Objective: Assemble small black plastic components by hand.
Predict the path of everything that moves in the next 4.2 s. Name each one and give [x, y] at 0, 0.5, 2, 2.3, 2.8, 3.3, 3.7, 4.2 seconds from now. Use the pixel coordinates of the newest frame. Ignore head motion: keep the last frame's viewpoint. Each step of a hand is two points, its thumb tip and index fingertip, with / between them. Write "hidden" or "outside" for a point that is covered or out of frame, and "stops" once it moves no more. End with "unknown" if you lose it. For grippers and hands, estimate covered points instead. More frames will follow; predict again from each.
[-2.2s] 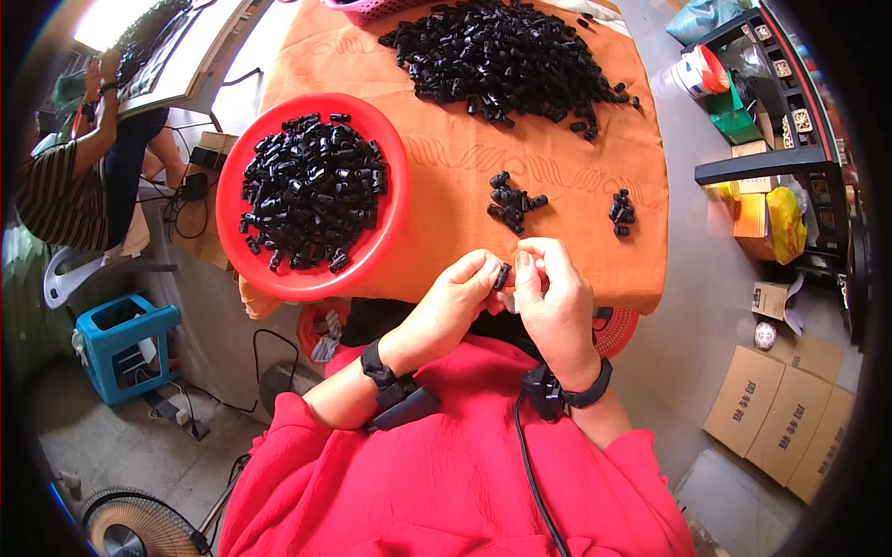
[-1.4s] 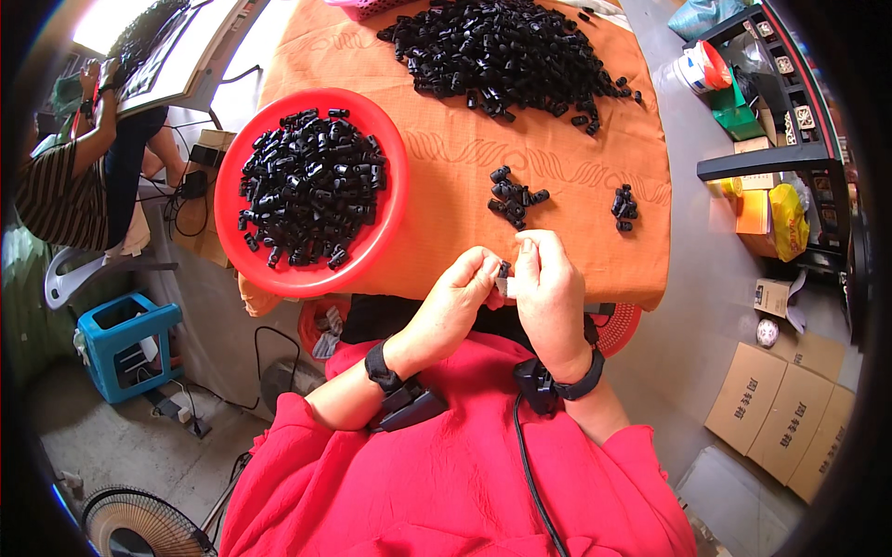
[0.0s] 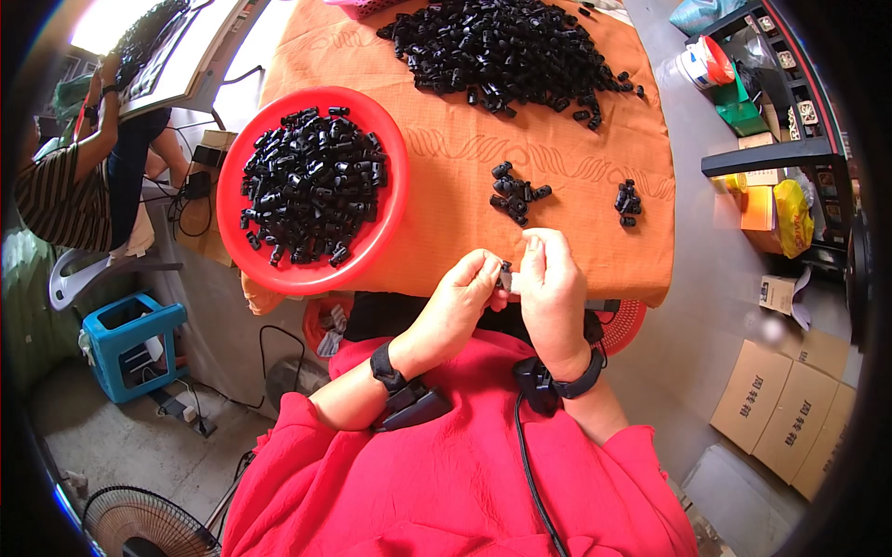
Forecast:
small metal blade: [510, 283] [513, 307] [515, 243] [559, 254] [549, 273] [525, 312] [530, 311] [520, 316]
small black plastic part: hidden hidden hidden hidden [495, 250] [506, 260] stops
left hand: [495, 263]/[505, 276] [498, 260]/[505, 276] [491, 196]/[476, 193] [483, 233]/[475, 223] [488, 240]/[488, 242] [493, 245]/[502, 266] [494, 253]/[502, 269] [496, 257]/[500, 273]
right hand: [533, 246]/[530, 238] [501, 266]/[508, 264] [531, 204]/[530, 196] [568, 216]/[559, 208] [550, 233]/[542, 223] [519, 265]/[515, 247] [525, 261]/[516, 247] [518, 265]/[512, 258]

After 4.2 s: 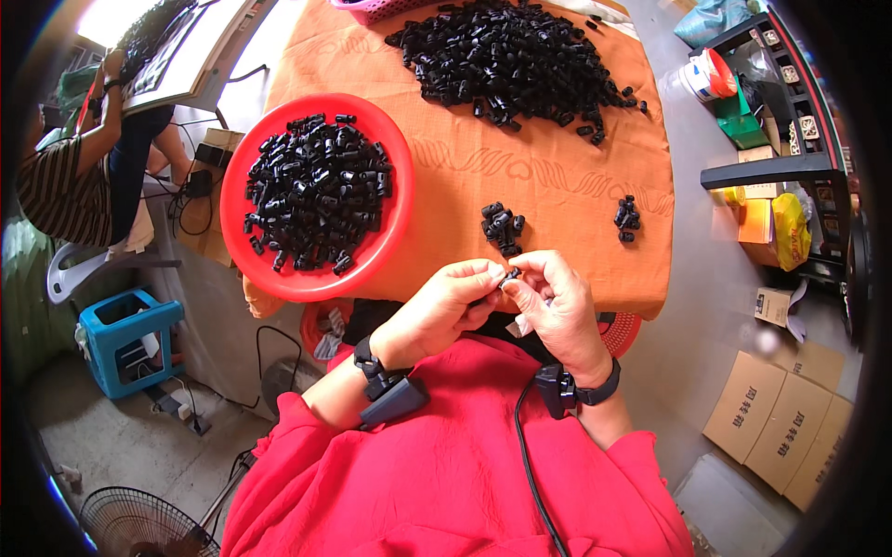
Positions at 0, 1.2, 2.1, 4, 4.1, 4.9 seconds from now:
small metal blade: [519, 327] [523, 334] [523, 334] [502, 297] [502, 297] [527, 291]
small black plastic part: [510, 276] [509, 279] [509, 286] [501, 283] [501, 283] [497, 290]
right hand: [518, 278]/[512, 271] [526, 284]/[522, 271] [522, 289]/[514, 269] [519, 263]/[520, 243] [519, 264]/[520, 244] [543, 259]/[542, 243]

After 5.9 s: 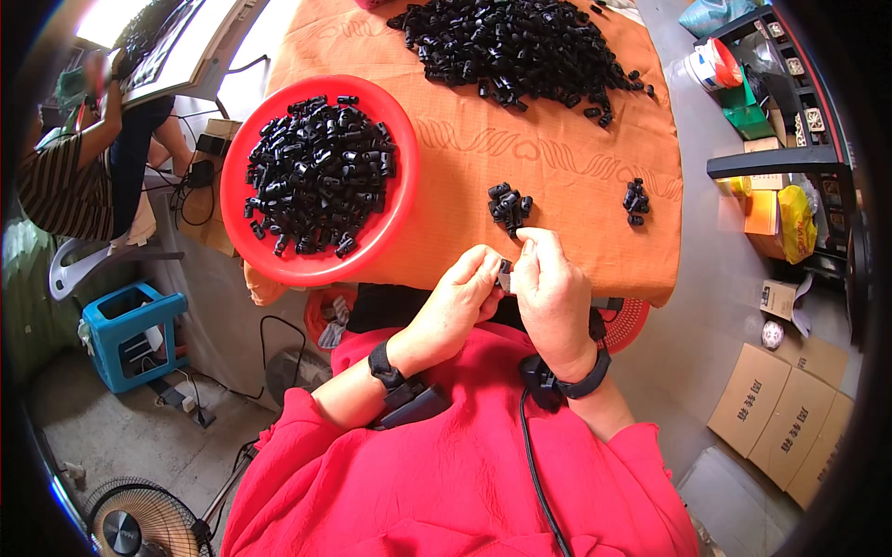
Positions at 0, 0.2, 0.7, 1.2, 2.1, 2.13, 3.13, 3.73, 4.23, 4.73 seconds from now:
small metal blade: [506, 281] [525, 272] [506, 285] [518, 278] [508, 306] [504, 308] [540, 280] [553, 284] [541, 301] [524, 316]
small black plastic part: hidden hidden hidden hidden hidden hidden hidden [519, 228] [511, 258] [516, 270]
left hand: [495, 258]/[503, 278] [495, 258]/[503, 279] [496, 259]/[501, 279] [494, 257]/[503, 278] [495, 261]/[501, 279] [495, 261]/[500, 278] [430, 187]/[436, 158] [511, 234]/[517, 223] [504, 251]/[526, 247] [505, 262]/[520, 258]
right hand: [528, 251]/[526, 238] [543, 244]/[542, 230] [526, 252]/[523, 240] [533, 249]/[532, 237] [514, 260]/[517, 253] [507, 267]/[512, 261] [545, 240]/[540, 247] [566, 244]/[560, 249] [551, 256]/[545, 254] [526, 272]/[516, 251]

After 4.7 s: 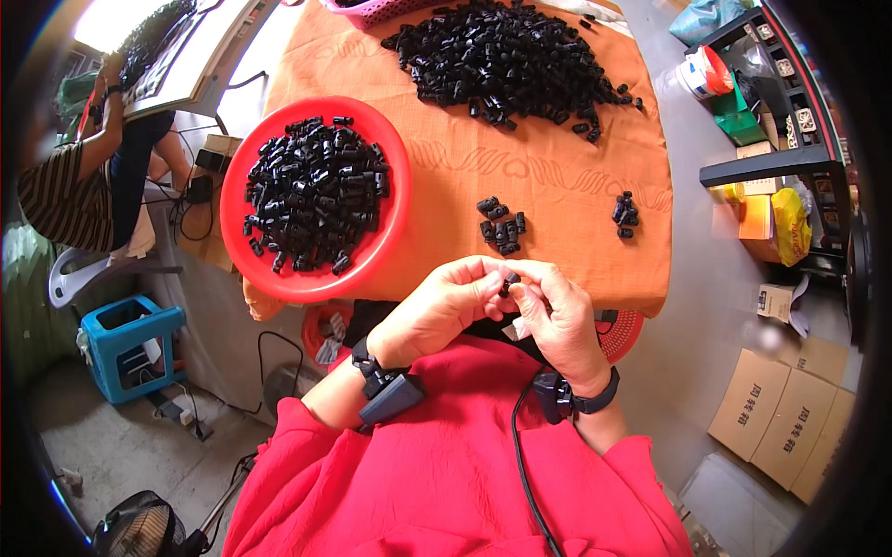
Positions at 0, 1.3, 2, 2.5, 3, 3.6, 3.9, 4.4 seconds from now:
small metal blade: [516, 330] [509, 335] [514, 330] [516, 308] [505, 305] [502, 303] [516, 300] [502, 304]
left hand: [496, 277]/[512, 273] [499, 281]/[502, 293] [498, 278]/[507, 293] [496, 277]/[510, 291] [491, 278]/[506, 292] [487, 278]/[499, 292] [486, 277]/[497, 294] unknown
right hand: [517, 287]/[508, 267] [502, 295]/[504, 281] [515, 280]/[506, 285] [522, 268]/[520, 263] [520, 266]/[520, 260] [522, 268]/[520, 259] [538, 262]/[534, 254] [519, 269]/[517, 263]

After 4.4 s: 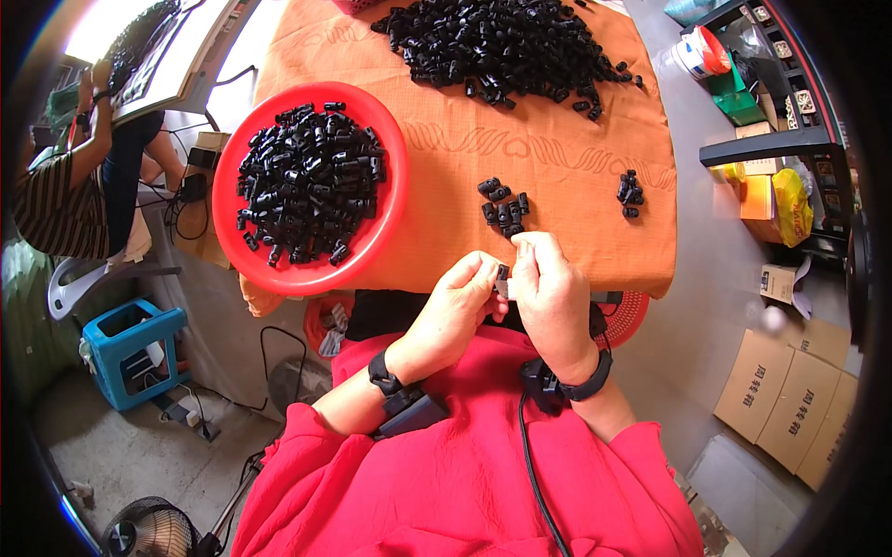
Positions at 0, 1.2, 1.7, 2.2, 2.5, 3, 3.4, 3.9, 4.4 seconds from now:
small metal blade: [507, 288] [508, 293] [505, 293] [536, 285] [511, 297] [514, 315] [535, 284] [532, 271] [536, 270]
right hand: [523, 252]/[522, 245] [524, 255]/[522, 249] [523, 255]/[520, 251] [555, 245]/[549, 235] [522, 255]/[524, 246] [505, 274]/[507, 276] [543, 237]/[538, 243] [540, 227]/[535, 235] [542, 226]/[538, 233]

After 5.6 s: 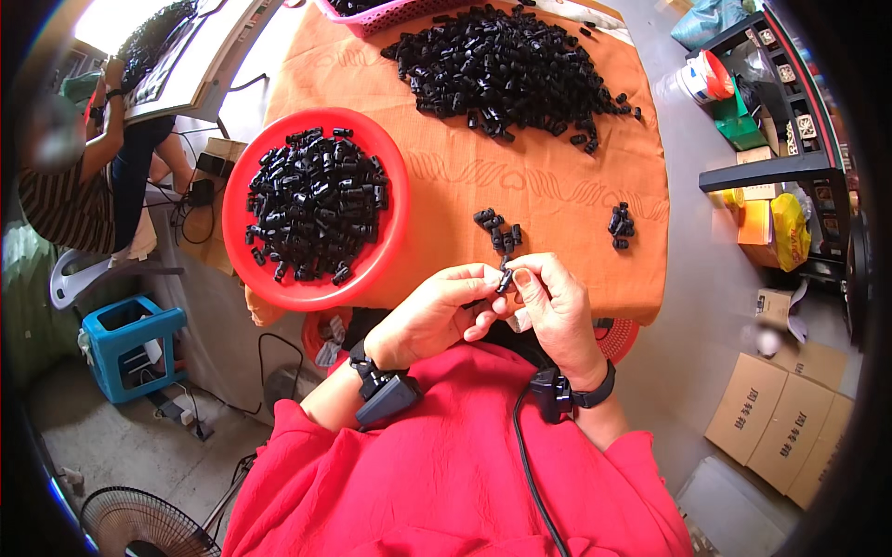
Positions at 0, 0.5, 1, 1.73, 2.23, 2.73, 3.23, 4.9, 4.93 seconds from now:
small metal blade: [519, 320] [515, 329] [516, 314] [510, 312] [502, 308] [501, 306] [506, 300] [530, 309] [528, 309]
right hand: [517, 274]/[514, 271] [518, 279]/[516, 289] [518, 274]/[515, 281] [519, 271]/[517, 275] [517, 270]/[518, 273] [517, 268]/[517, 273] [525, 264]/[524, 261] [536, 265]/[530, 270] [535, 265]/[529, 270]

